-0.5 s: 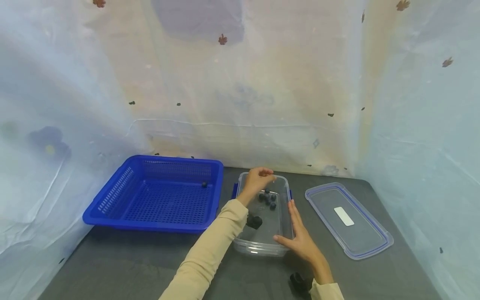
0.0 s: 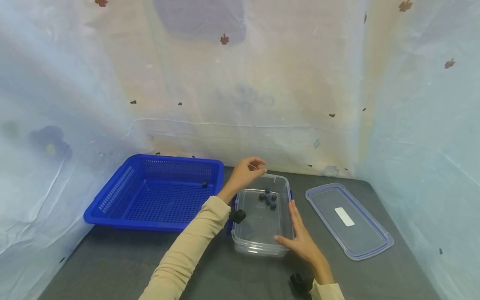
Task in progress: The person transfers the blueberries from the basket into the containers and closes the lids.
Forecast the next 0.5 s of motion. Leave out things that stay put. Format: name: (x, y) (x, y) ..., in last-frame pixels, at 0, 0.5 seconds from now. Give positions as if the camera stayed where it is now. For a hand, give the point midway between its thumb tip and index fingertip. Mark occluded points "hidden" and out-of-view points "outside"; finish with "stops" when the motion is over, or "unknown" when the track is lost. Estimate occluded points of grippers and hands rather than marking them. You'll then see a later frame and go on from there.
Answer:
left hand: (263, 168) (240, 160)

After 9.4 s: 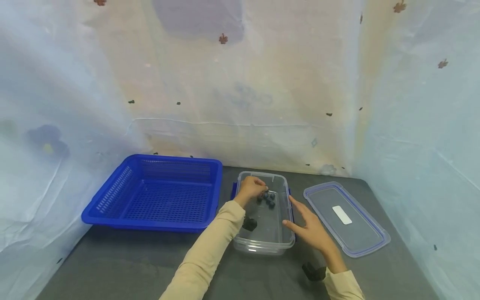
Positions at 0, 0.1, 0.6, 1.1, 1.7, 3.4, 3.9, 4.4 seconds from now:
clear plastic lid with blue trim: (347, 218) (347, 218) (347, 218) (347, 218) (347, 218) (347, 207) (333, 193) (307, 185)
left hand: (264, 188) (266, 184) (295, 175) (321, 200) (318, 223) (324, 214) (304, 199) (277, 189)
right hand: (285, 210) (289, 207) (328, 195) (360, 196) (379, 221) unknown

